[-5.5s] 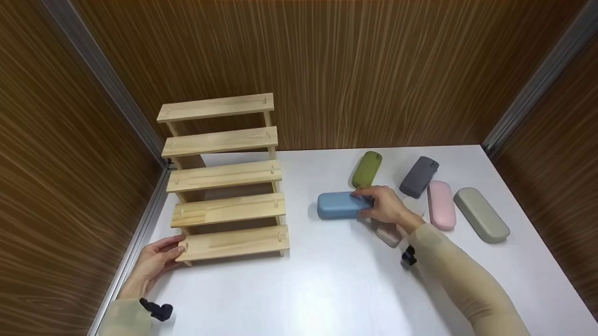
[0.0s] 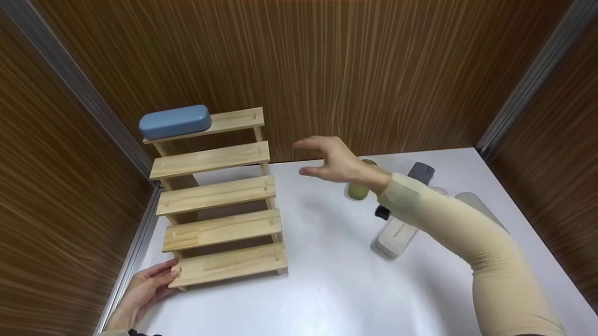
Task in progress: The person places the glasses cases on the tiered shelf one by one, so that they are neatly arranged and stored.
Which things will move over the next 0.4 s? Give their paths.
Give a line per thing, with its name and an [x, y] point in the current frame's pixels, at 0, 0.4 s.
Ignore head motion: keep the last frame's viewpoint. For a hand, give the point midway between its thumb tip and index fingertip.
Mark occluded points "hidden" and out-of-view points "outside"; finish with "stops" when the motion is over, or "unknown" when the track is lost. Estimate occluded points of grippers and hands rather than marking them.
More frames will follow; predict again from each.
right hand: [301, 157] [340, 177]

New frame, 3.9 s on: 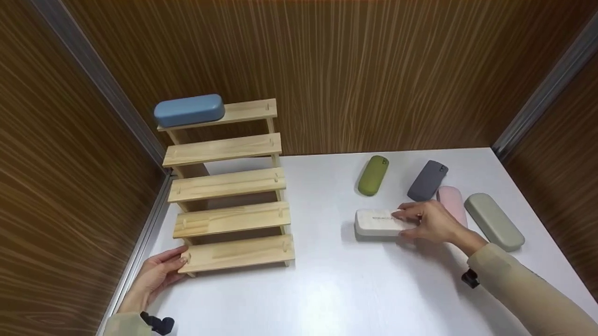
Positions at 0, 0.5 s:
white glasses case: [387, 223] [374, 215]
right hand: [402, 222] [389, 214]

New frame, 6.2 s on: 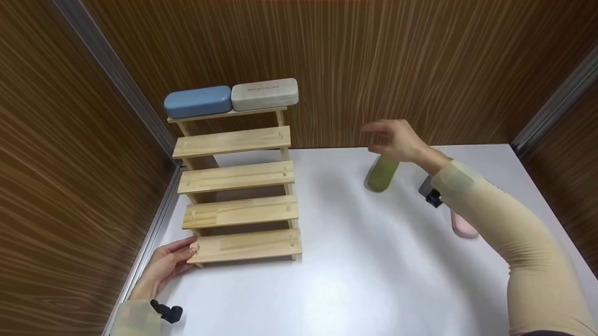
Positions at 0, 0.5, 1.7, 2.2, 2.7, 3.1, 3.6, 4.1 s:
olive green glasses case: [383, 172] [383, 172] [380, 172] [377, 170] [377, 172] [375, 173] [370, 169] [366, 165]
right hand: [370, 137] [389, 157] [386, 170] [386, 169] [386, 171] [384, 172] [380, 169] [377, 164]

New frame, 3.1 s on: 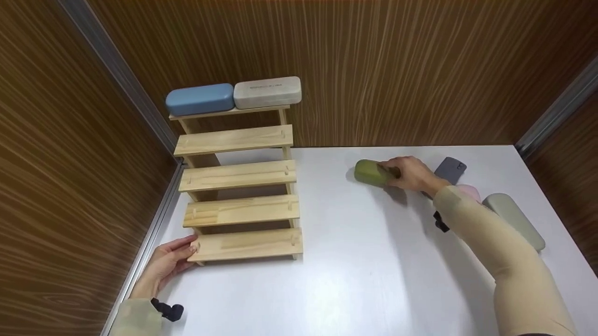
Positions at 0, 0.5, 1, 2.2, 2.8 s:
olive green glasses case: [377, 174] [373, 169] [369, 165] [327, 162] [290, 149]
right hand: [387, 172] [383, 169] [380, 165] [340, 163] [303, 149]

